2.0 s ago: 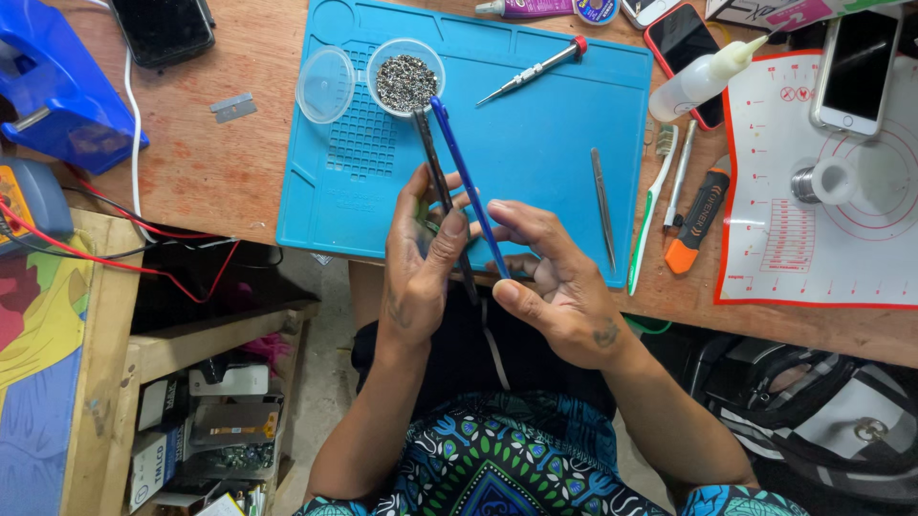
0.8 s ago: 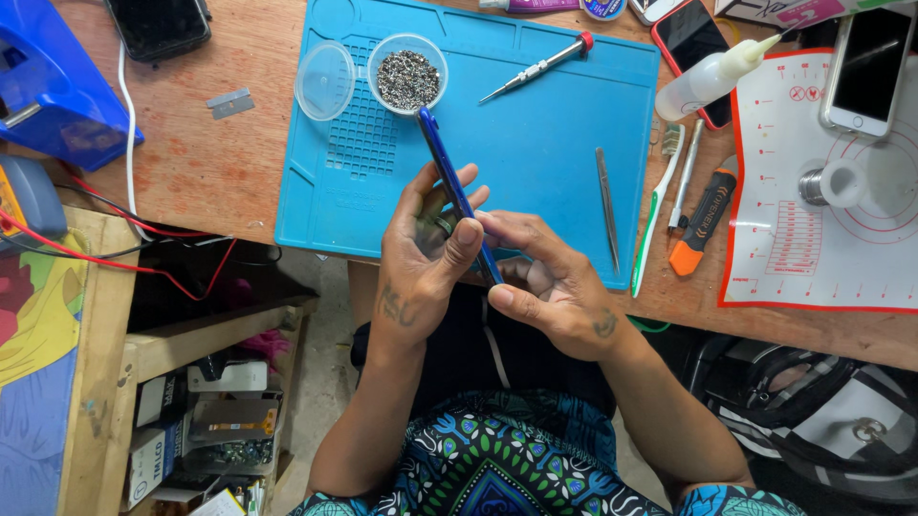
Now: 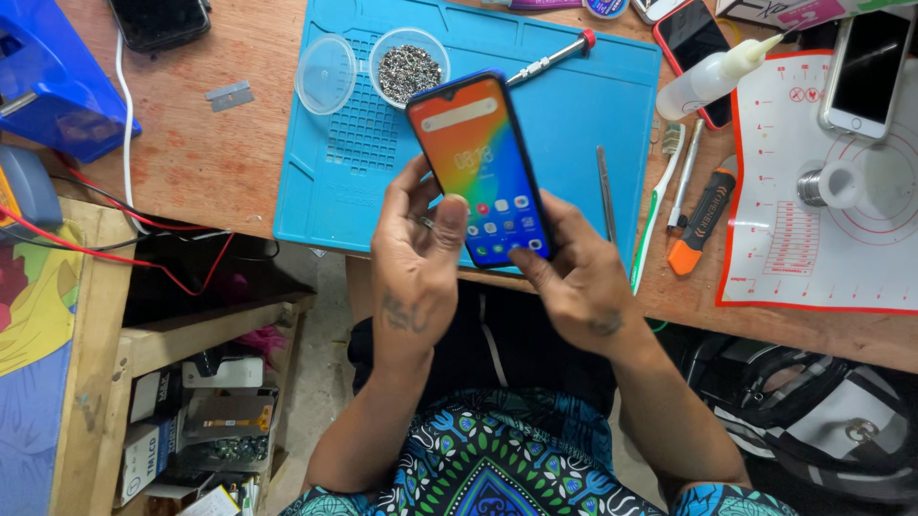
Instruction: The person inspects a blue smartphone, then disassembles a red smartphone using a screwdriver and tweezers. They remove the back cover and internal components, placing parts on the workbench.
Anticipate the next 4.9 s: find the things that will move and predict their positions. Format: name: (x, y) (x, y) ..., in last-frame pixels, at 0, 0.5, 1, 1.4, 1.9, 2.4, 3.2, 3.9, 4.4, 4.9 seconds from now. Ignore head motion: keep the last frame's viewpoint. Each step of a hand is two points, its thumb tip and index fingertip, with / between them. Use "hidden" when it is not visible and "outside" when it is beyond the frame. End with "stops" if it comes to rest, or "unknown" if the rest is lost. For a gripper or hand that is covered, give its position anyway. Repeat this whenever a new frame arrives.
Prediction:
blue smartphone: (479, 173) (484, 181) (489, 191) (497, 196) (498, 203) (506, 204) (501, 203) (494, 213) (496, 193) (511, 217)
left hand: (458, 200)/(439, 152) (416, 134)/(444, 113) (447, 165)/(461, 143) (466, 177)/(478, 150) (483, 199)/(486, 169) (502, 195)/(489, 182) (464, 208)/(459, 169) (464, 196)/(456, 197) (472, 208)/(463, 176) (498, 229)/(492, 213)
right hand: (515, 257)/(524, 193) (517, 251)/(513, 195) (537, 198)/(545, 141) (522, 166)/(524, 144) (522, 175)/(525, 157) (527, 190)/(530, 160) (556, 178)/(570, 160) (528, 193)/(530, 167) (581, 162)/(593, 133) (525, 227)/(528, 190)

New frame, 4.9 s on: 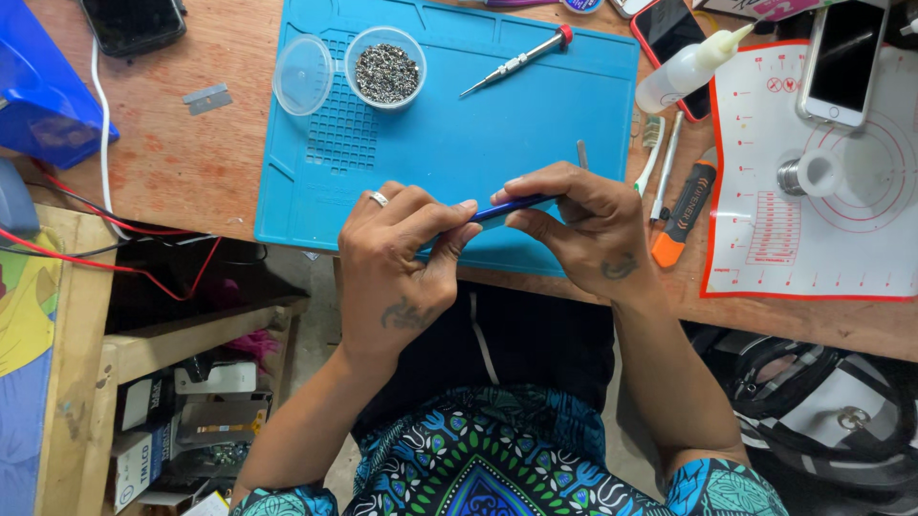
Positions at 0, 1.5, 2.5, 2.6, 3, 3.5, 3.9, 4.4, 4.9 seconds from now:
blue smartphone: (495, 214) (468, 229) (458, 232) (460, 235) (489, 240) (496, 222) (533, 221) (547, 229) (527, 240)
left hand: (482, 226)/(476, 210) (435, 242)/(416, 210) (414, 252)/(405, 231) (419, 254)/(410, 237) (438, 248)/(435, 243) (467, 240)/(455, 213) (507, 218)/(502, 206) (526, 242)/(514, 215) (508, 249)/(512, 236)
right hand: (510, 223)/(511, 186) (475, 230)/(473, 213) (449, 236)/(445, 218) (461, 241)/(453, 220) (453, 253)/(445, 236) (538, 228)/(551, 199) (528, 243)/(547, 201) (544, 243)/(569, 215) (521, 264)/(541, 225)

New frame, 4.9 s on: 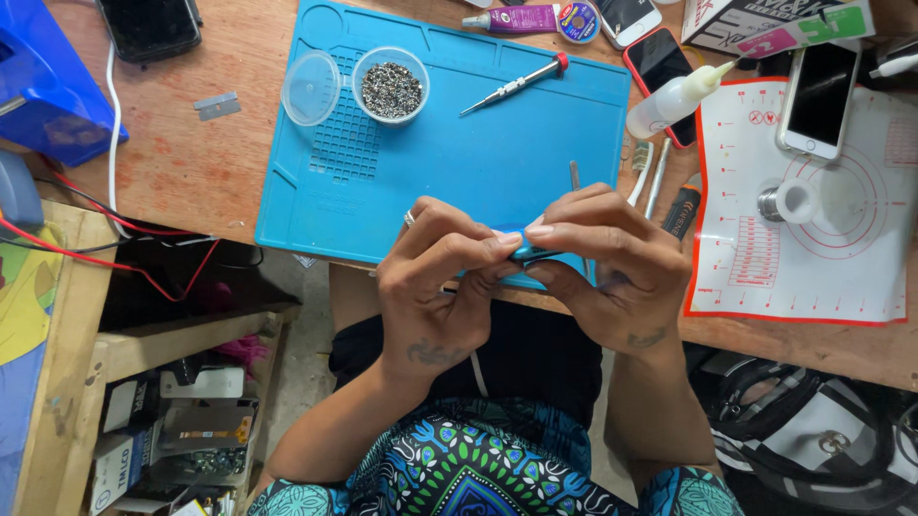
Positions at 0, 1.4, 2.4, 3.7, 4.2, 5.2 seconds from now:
blue smartphone: (528, 249) (506, 230) (512, 226) (482, 226) (470, 220) (483, 179)
left hand: (509, 257)/(514, 244) (503, 241)/(529, 228) (489, 232)/(495, 223) (454, 232)/(444, 206) (439, 230)/(426, 199) (444, 192)/(443, 174)
right hand: (521, 273)/(541, 236) (540, 237)/(550, 228) (522, 230)/(524, 217) (479, 225)/(482, 211) (461, 222)/(456, 202) (523, 179)/(539, 110)

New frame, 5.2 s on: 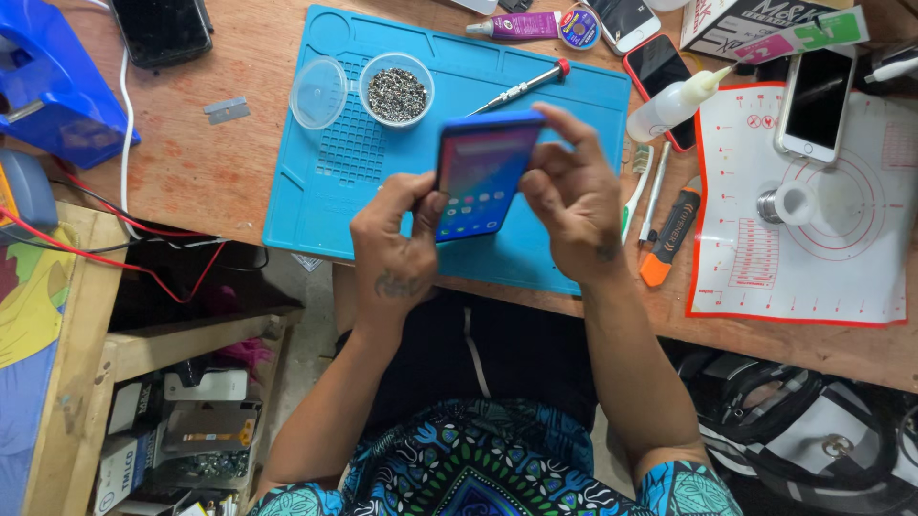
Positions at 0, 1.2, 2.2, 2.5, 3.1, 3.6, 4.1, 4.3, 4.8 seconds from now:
blue smartphone: (483, 178) (503, 181) (515, 167) (514, 169) (515, 171) (514, 171) (514, 166) (511, 168) (498, 160)
left hand: (446, 190)/(444, 173) (454, 222)/(471, 159) (512, 275)/(463, 146) (512, 275)/(462, 149) (509, 269)/(461, 150) (505, 270)/(462, 150) (499, 259)/(463, 151) (501, 255)/(459, 152) (500, 255)/(468, 183)
right hand: (523, 177)/(538, 111) (534, 196)/(516, 176) (522, 259)/(531, 161) (518, 264)/(530, 163) (508, 267)/(533, 155) (499, 266)/(526, 156) (501, 255)/(522, 155) (507, 249)/(519, 162) (512, 238)/(508, 168)

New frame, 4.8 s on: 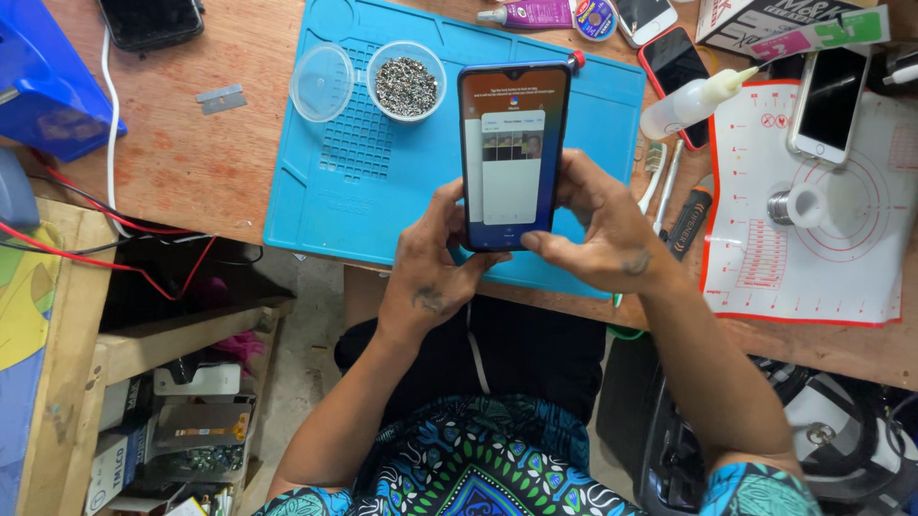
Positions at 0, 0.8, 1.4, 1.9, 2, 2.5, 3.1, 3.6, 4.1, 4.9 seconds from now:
blue smartphone: (512, 159) (513, 164) (521, 166) (499, 147) (498, 147) (502, 152) (531, 164) (537, 161) (549, 126) (537, 131)
left hand: (510, 258)/(478, 181) (518, 256)/(485, 200) (521, 256)/(490, 199) (512, 246)/(476, 185) (509, 246)/(475, 184) (513, 248)/(478, 186) (547, 274)/(512, 173) (554, 289)/(527, 180) (395, 169)/(388, 153) (398, 158)/(397, 148)
right hand: (525, 242)/(522, 167) (516, 225)/(521, 169) (576, 166)/(533, 181) (525, 249)/(517, 138) (521, 241)/(517, 137) (524, 242)/(514, 146) (523, 226)/(527, 113) (529, 218)/(528, 135) (556, 191)/(533, 123) (508, 204)/(560, 109)

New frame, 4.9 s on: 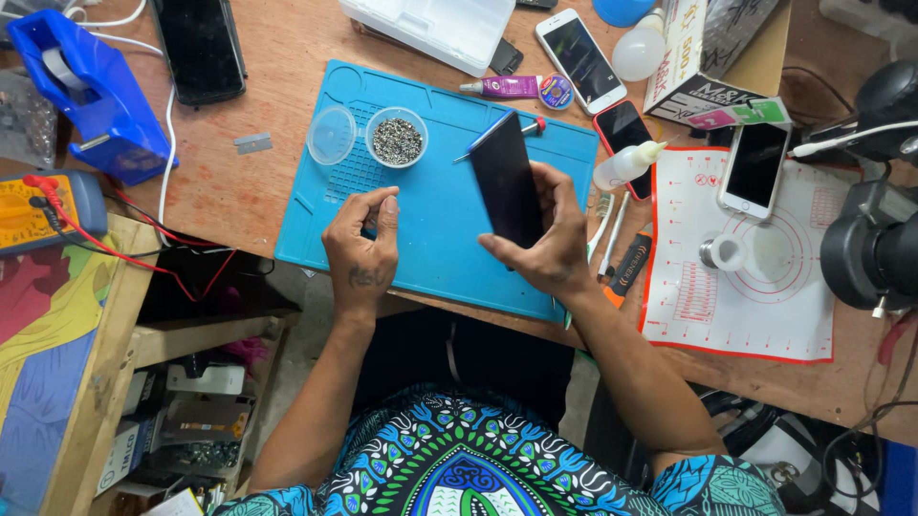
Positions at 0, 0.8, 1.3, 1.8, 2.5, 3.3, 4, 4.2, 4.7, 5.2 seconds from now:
blue smartphone: (506, 183) (486, 188) (467, 192) (461, 198) (459, 197) (481, 210) (481, 210) (492, 217) (486, 215) (467, 199)
left hand: (395, 198)/(394, 190) (453, 227)/(457, 196) (458, 223)/(429, 176) (434, 233)/(428, 186) (414, 220)/(428, 185) (436, 230)/(451, 196) (433, 230)/(449, 196) (451, 237)/(465, 201) (440, 232)/(456, 200) (423, 222)/(436, 187)
right hand: (482, 240)/(525, 168) (458, 248)/(513, 168) (470, 261)/(502, 176) (479, 252)/(497, 181) (484, 251)/(503, 180) (557, 205)/(523, 180) (521, 225)/(505, 204) (501, 230)/(524, 181) (527, 223)/(523, 184) (477, 278)/(495, 188)

